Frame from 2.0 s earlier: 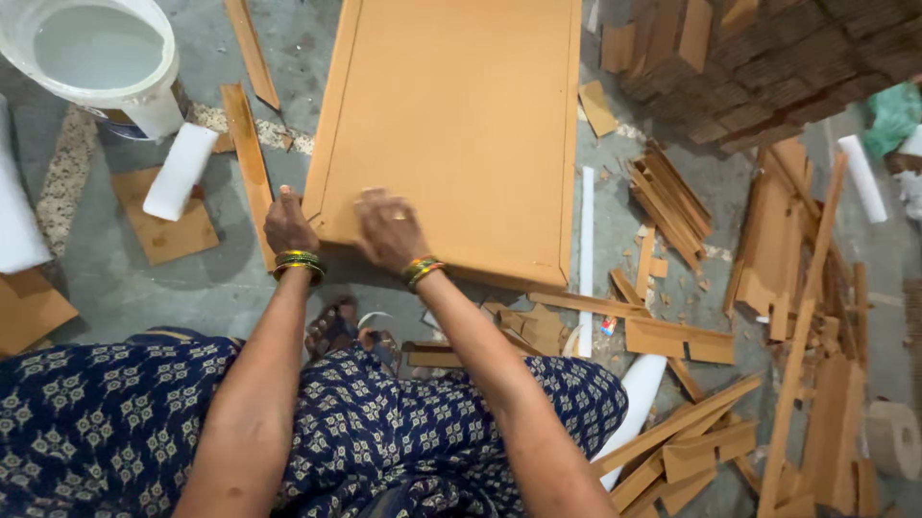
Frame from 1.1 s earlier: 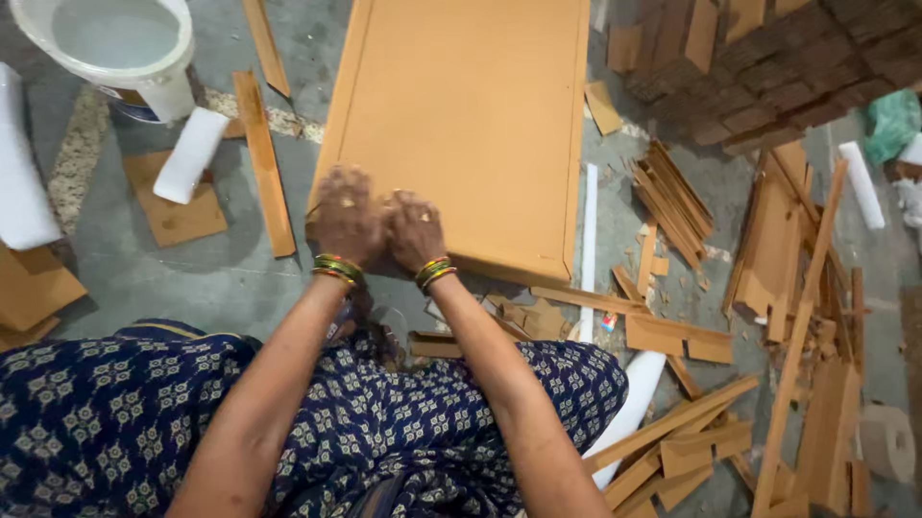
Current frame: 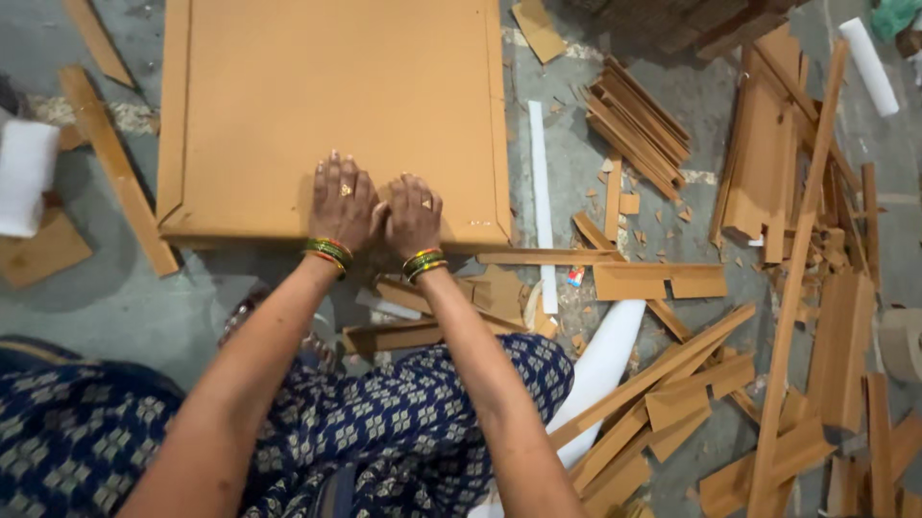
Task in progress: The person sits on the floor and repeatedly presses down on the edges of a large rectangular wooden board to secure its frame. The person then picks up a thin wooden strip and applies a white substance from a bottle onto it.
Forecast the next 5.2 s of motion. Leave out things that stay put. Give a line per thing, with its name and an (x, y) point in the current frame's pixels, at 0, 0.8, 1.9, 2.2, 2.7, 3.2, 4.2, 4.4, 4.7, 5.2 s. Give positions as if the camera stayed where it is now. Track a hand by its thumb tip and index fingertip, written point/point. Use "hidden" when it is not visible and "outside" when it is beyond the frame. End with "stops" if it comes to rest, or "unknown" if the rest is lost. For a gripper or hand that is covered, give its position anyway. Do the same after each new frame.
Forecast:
left hand: (381, 206)/(357, 168) (434, 258)/(464, 222) (137, 202)/(145, 199) (124, 198)/(162, 220) (120, 189)/(158, 208) (114, 206)/(148, 206) (134, 155)/(151, 194) (153, 152)/(148, 192) (136, 153)/(148, 189) (145, 171)/(154, 198)
right hand: (388, 204)/(394, 178) (503, 199)/(515, 190) (547, 237)/(523, 226) (528, 217)/(511, 217) (527, 211)/(504, 224) (520, 225)/(514, 224) (505, 191)/(510, 200) (505, 185)/(509, 198) (510, 183)/(509, 193) (411, 196)/(423, 185)

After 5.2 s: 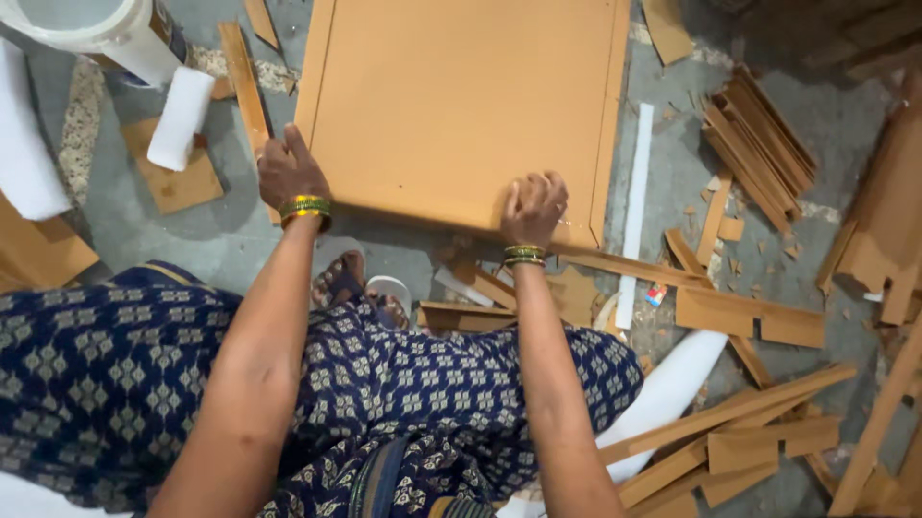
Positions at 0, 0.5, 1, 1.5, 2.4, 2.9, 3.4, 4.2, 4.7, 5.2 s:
left hand: (288, 124)/(289, 148) (292, 123)/(292, 147) (306, 124)/(292, 146) (316, 129)/(295, 148) (317, 129)/(291, 139) (316, 127)/(290, 138) (304, 130)/(298, 143) (403, 143)/(384, 112) (410, 146)/(389, 131) (510, 188)/(498, 157)
right hand: (515, 184)/(528, 175) (518, 181)/(535, 169) (457, 168)/(476, 150) (411, 165)/(422, 152) (347, 164)/(362, 141) (343, 159)/(352, 131) (313, 151)/(320, 130) (412, 186)/(419, 156) (429, 180)/(444, 155) (505, 182)/(515, 161)

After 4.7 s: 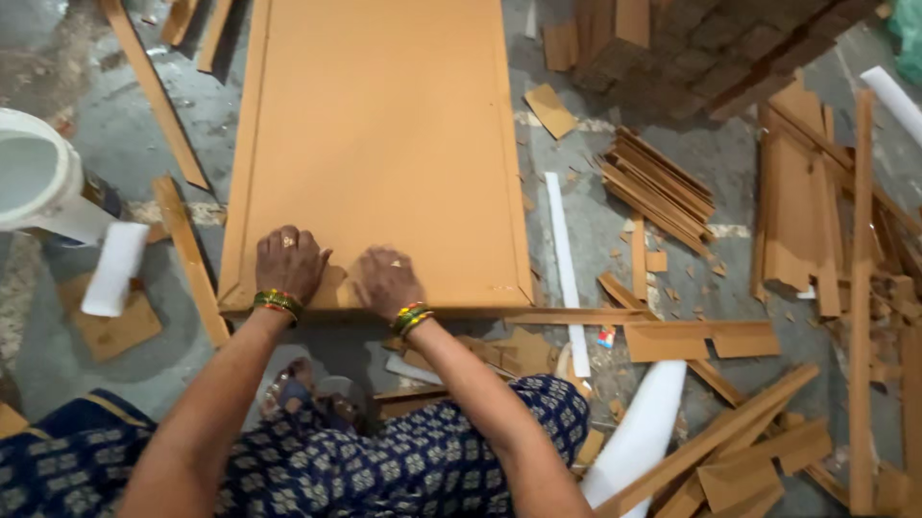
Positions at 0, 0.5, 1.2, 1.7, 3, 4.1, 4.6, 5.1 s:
left hand: (332, 255)/(311, 246) (432, 273)/(415, 249) (483, 273)/(464, 241) (486, 273)/(462, 242) (467, 288)/(452, 252) (330, 326)/(352, 274) (300, 313)/(339, 272) (271, 301)/(295, 268)
right hand: (356, 281)/(365, 256) (425, 269)/(431, 249) (474, 270)/(479, 255) (479, 271)/(480, 258) (465, 263)/(487, 244) (530, 258)/(527, 266) (504, 265)/(523, 249) (465, 310)/(459, 274)

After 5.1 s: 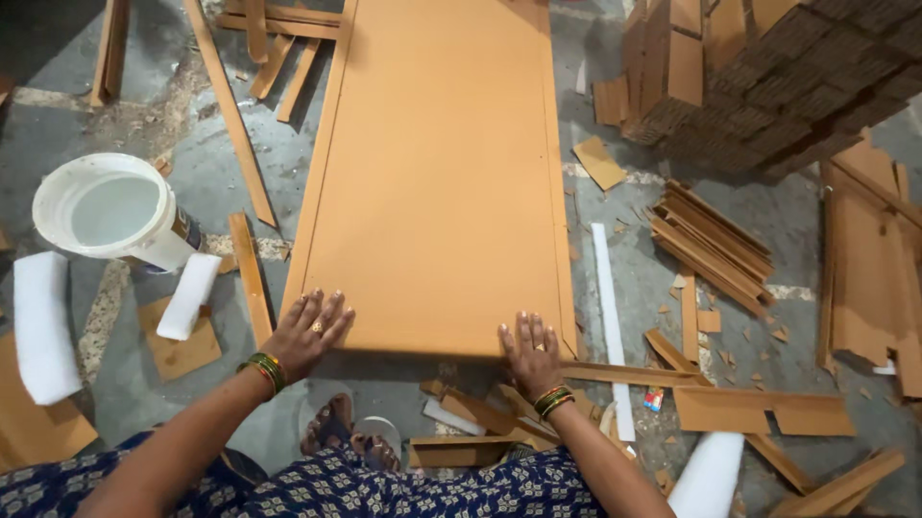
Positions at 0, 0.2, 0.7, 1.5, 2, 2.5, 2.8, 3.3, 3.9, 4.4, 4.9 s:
left hand: (324, 338)/(349, 307) (325, 339)/(349, 307) (407, 350)/(430, 327) (503, 353)/(511, 326) (506, 352)/(513, 328) (527, 346)/(536, 321) (528, 346)/(536, 321) (548, 334)/(554, 307) (547, 348)/(553, 324) (488, 341)/(494, 315) (478, 340)/(490, 315)
right hand: (507, 359)/(504, 323) (508, 364)/(505, 325) (493, 354)/(484, 330) (515, 364)/(522, 328) (520, 356)/(522, 329) (549, 364)/(550, 330) (552, 363)/(551, 331) (550, 354)/(565, 315) (552, 366)/(564, 327) (500, 351)/(503, 322) (503, 356)/(502, 321)

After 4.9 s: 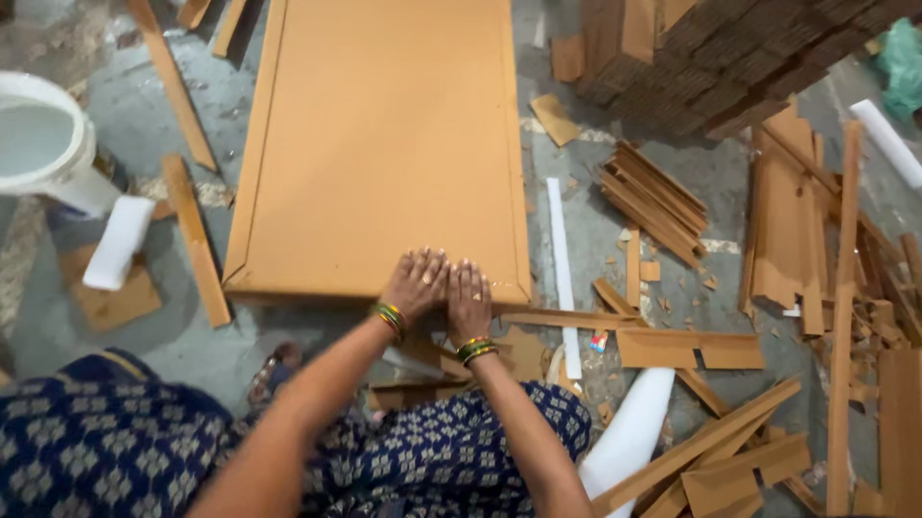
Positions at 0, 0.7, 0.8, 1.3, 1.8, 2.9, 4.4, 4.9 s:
large rectangular tan board: (389, 109) (389, 109) (389, 109) (389, 109) (389, 109) (387, 132) (383, 144) (389, 135)
left hand: (434, 285)/(446, 259) (362, 295)/(381, 265) (360, 294)/(380, 265) (287, 299)/(320, 270) (257, 286)/(275, 249) (166, 281)/(213, 266) (200, 260)/(222, 252) (202, 238)/(223, 259)
right hand: (458, 298)/(457, 264) (425, 316)/(423, 263) (405, 319)/(410, 268) (365, 297)/(354, 268) (354, 302)/(339, 267) (529, 288)/(515, 288) (550, 273)/(530, 267) (541, 266)/(523, 278)

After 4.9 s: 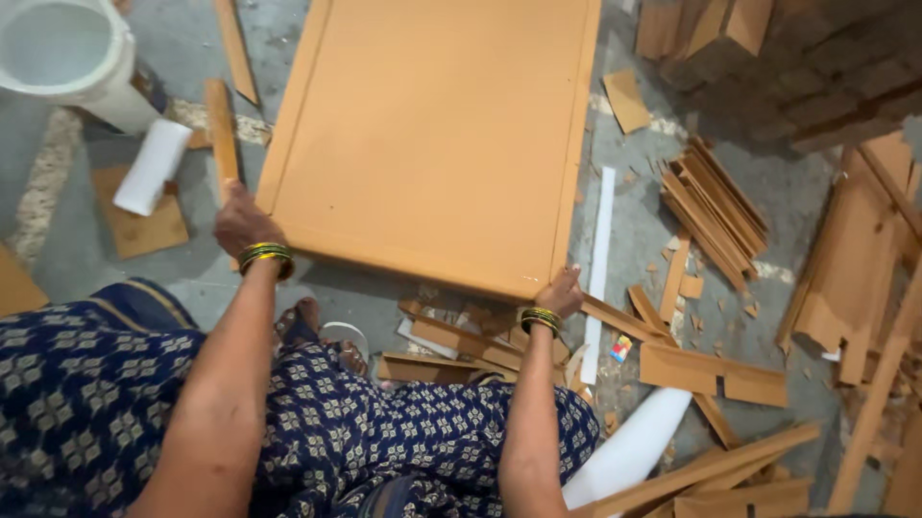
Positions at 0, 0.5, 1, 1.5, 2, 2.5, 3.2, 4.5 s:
large rectangular tan board: (439, 94) (420, 84) stops
left hand: (229, 180)/(248, 204) (299, 174)/(256, 184) (308, 183)/(251, 178) (387, 207)/(358, 144) (319, 203)/(289, 143) (305, 190)/(278, 145) stops
right hand: (576, 262)/(553, 269) (540, 240)/(566, 253) (547, 236)/(567, 245) (474, 219)/(506, 198) (496, 236)/(527, 211) (320, 205)/(357, 159) (514, 226)/(545, 198) (511, 241)/(552, 223)

